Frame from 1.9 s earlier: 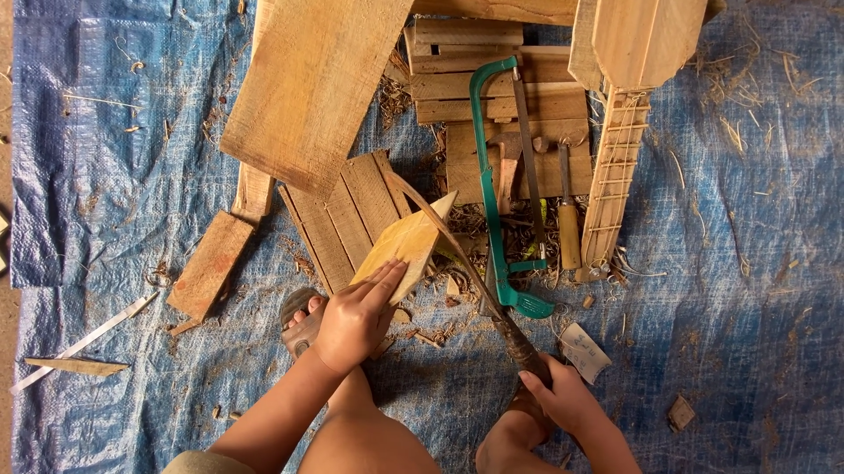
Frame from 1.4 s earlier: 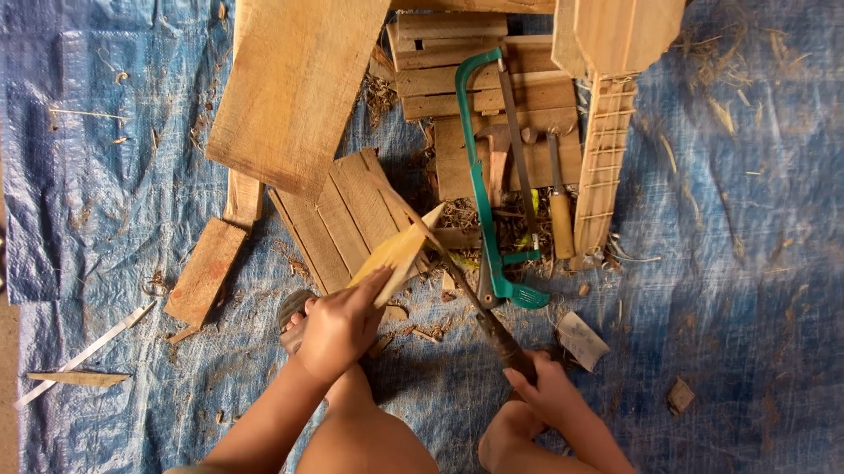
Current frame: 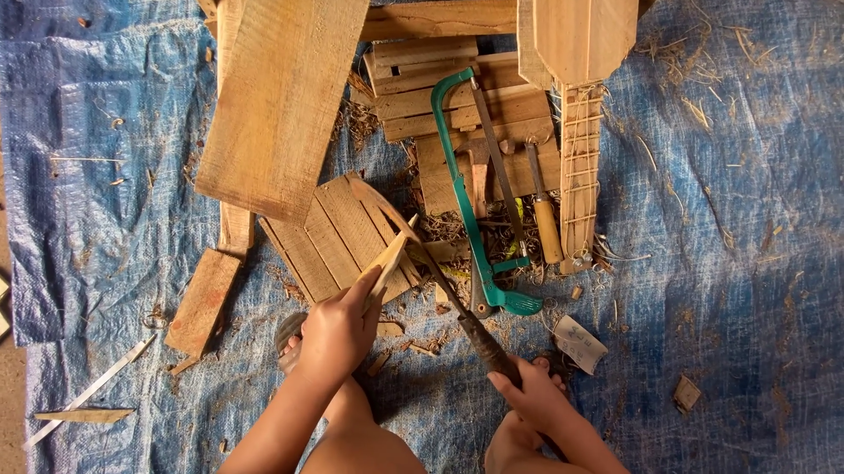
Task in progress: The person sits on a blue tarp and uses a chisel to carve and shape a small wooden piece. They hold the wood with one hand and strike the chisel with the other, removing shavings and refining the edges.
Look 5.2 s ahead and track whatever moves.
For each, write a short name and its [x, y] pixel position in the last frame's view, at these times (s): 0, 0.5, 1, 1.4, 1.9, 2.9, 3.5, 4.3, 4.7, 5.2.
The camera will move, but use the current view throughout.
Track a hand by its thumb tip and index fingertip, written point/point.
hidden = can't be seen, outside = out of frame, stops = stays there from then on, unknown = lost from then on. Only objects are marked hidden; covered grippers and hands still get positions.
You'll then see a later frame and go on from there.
flat wooden piece with rounded corners: [384, 267] [376, 268] [379, 268] [392, 261] [396, 257] [394, 256] [393, 272] [377, 292] [334, 276] [353, 249]
long-handled curved machete: [466, 317] [469, 325] [477, 326] [492, 322] [481, 313] [484, 299] [502, 278] [454, 210] [490, 215] [503, 232]
left hand: [376, 297]/[376, 267] [369, 298]/[366, 271] [371, 309]/[379, 279] [379, 314]/[379, 281] [387, 298]/[388, 268] [390, 297]/[388, 264] [389, 314]/[402, 285] [374, 339]/[392, 318] [337, 326]/[351, 307] [304, 320]/[267, 252]
right hand: [490, 374]/[495, 382] [500, 380]/[510, 397] [505, 379]/[511, 392] [523, 381]/[520, 380] [506, 367]/[513, 356] [502, 356]/[532, 364] [483, 351]/[500, 346] [453, 286]/[460, 278] [480, 292]/[483, 288] [481, 303]/[491, 289]

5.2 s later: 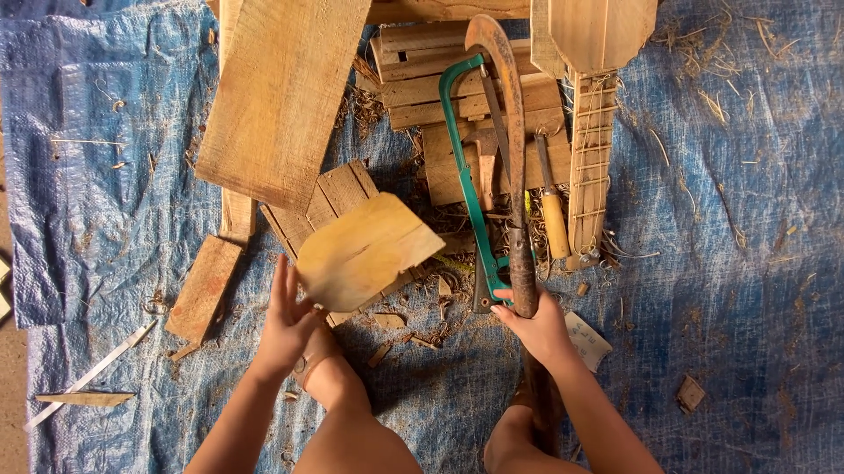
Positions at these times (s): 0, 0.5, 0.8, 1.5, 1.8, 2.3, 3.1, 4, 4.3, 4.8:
flat wooden piece with rounded corners: [365, 252] [407, 219] [409, 215] [351, 212] [348, 218] [349, 222] [359, 231] [362, 215] [374, 229] [382, 222]
long-handled curved machete: [518, 237] [504, 250] [503, 253] [496, 265] [469, 284] [463, 288] [469, 302] [486, 294] [477, 304] [474, 298]
left hand: [314, 324]/[278, 254] [384, 222]/[339, 220] [381, 221]/[356, 218] [308, 211]/[302, 215] [312, 216]/[306, 206] [316, 219]/[311, 209] [330, 253]/[323, 235] [337, 249]/[332, 228] [343, 253]/[336, 230] [377, 231]/[360, 205]
right hand: [494, 309]/[504, 295] [493, 321]/[507, 315] [494, 320]/[505, 320] [503, 332]/[509, 329] [501, 334]/[501, 352] [494, 338]/[499, 361] [497, 353]/[489, 353] [515, 355]/[512, 363] [502, 348]/[500, 348] [503, 354]/[508, 355]

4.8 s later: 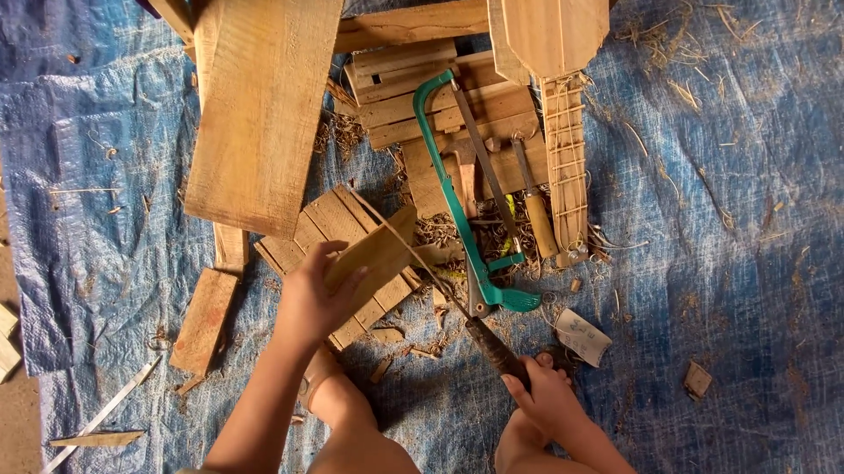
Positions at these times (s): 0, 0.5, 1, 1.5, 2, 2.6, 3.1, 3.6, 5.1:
flat wooden piece with rounded corners: [368, 263] [367, 254] [355, 250] [358, 258] [362, 246] [352, 260] [354, 241] [348, 260] [357, 260]
left hand: [364, 273]/[345, 249] [355, 275]/[349, 264] [343, 261]/[332, 271] [348, 258]/[333, 276] [361, 243]/[343, 261] [343, 258]/[325, 272] [343, 264]/[332, 268] [339, 269]/[323, 285] [342, 269]/[333, 276]
right hand: [506, 377]/[513, 377] [508, 380]/[506, 383] [502, 374]/[500, 381] [493, 377]/[491, 384] [499, 371]/[514, 366] [506, 374]/[511, 396] [515, 379]/[509, 380] [496, 380]/[489, 378] [498, 379]/[496, 386]

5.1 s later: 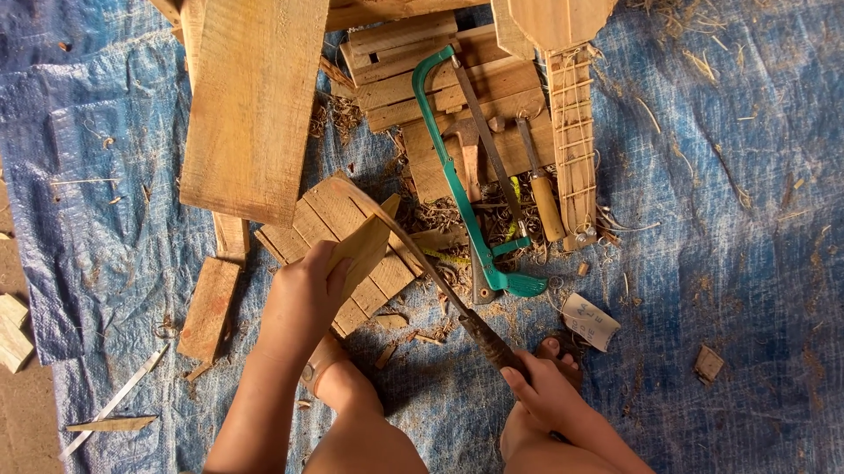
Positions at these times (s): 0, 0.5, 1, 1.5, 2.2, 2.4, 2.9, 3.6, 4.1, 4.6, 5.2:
flat wooden piece with rounded corners: [357, 253] [351, 254] [347, 253] [345, 243] [345, 251] [342, 253] [345, 254] [354, 252] [378, 245] [371, 261] [364, 270]
long-handled curved machete: [468, 317] [471, 317] [454, 312] [473, 310] [456, 301] [455, 299] [458, 315] [463, 309] [482, 311] [466, 310] [485, 306]
left hand: [342, 262]/[333, 270] [335, 263]/[329, 270] [332, 266]/[327, 266] [327, 272]/[325, 258] [329, 261]/[322, 275] [327, 262]/[318, 276] [329, 267]/[320, 273] [344, 269]/[343, 278] [366, 275]/[357, 257] [351, 280]/[338, 297] [331, 275]/[319, 285]
right hand: [504, 370]/[503, 375] [509, 365]/[507, 376] [494, 363]/[490, 370] [511, 362]/[508, 364] [495, 355]/[504, 356] [496, 355]/[509, 345] [494, 364]/[496, 369] [500, 357]/[502, 358] [515, 362]/[514, 370] [506, 361]/[508, 364] [513, 359]/[514, 369]

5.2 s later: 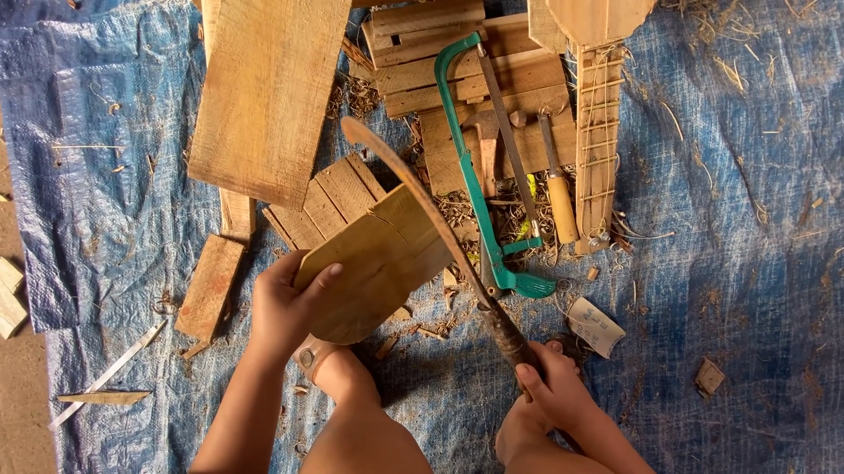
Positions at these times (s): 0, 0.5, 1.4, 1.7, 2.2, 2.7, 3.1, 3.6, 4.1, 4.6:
flat wooden piece with rounded corners: [373, 266] [354, 268] [350, 260] [346, 263] [347, 264] [357, 242] [362, 245] [366, 244] [372, 236] [373, 229]
long-handled curved machete: [491, 309] [501, 304] [462, 315] [462, 315] [460, 315] [483, 315] [475, 313] [476, 311] [480, 299] [480, 293]
left hand: [339, 269]/[326, 278] [329, 272]/[312, 290] [329, 267]/[322, 272] [325, 265]/[318, 271] [329, 265]/[321, 273] [346, 272]/[337, 252] [350, 271]/[347, 254] [355, 267]/[355, 254] [359, 258]/[354, 257] [359, 243]/[353, 240]
right hand: [517, 366]/[516, 375] [519, 358]/[520, 374] [502, 369]/[500, 377] [500, 369]/[500, 375] [498, 367]/[500, 359] [520, 373]/[524, 378] [511, 367]/[510, 373] [508, 363]/[504, 361] [507, 347]/[507, 357] [507, 344]/[507, 350]

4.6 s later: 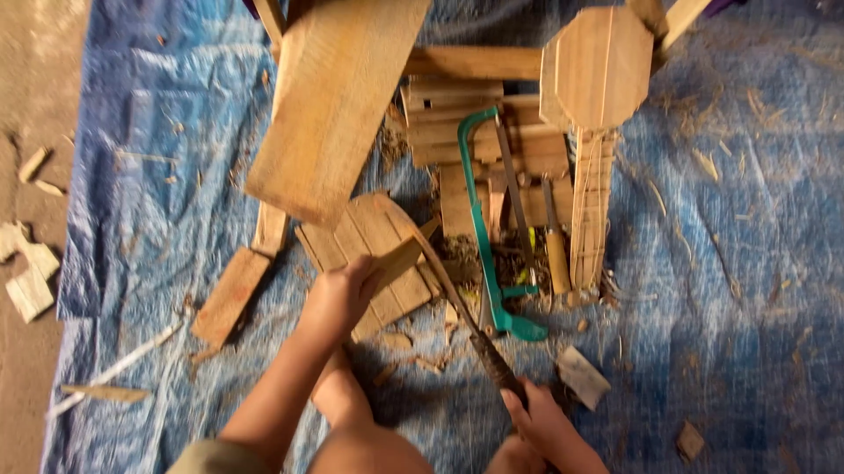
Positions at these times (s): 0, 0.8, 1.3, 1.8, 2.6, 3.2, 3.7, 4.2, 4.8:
flat wooden piece with rounded corners: [392, 263] [384, 257] [385, 252] [380, 254] [393, 251] [399, 245] [396, 274] [394, 281] [384, 295]
long-handled curved machete: [479, 338] [467, 334] [472, 338] [473, 337] [473, 328] [468, 322] [463, 327] [494, 319] [548, 181]
left hand: [377, 274]/[372, 271] [371, 266]/[363, 272] [374, 271]/[373, 254] [366, 275]/[364, 267] [382, 255]/[374, 264] [386, 244]/[375, 259] [379, 251]/[350, 262] [367, 258]/[356, 270] [362, 275]/[354, 282]
right hand: [502, 390]/[501, 398] [496, 389]/[504, 392] [499, 394]/[499, 403] [501, 393]/[502, 394] [498, 384]/[500, 390] [495, 379]/[498, 386] [489, 381]/[489, 389] [506, 369]/[503, 374] [559, 245]/[585, 234]

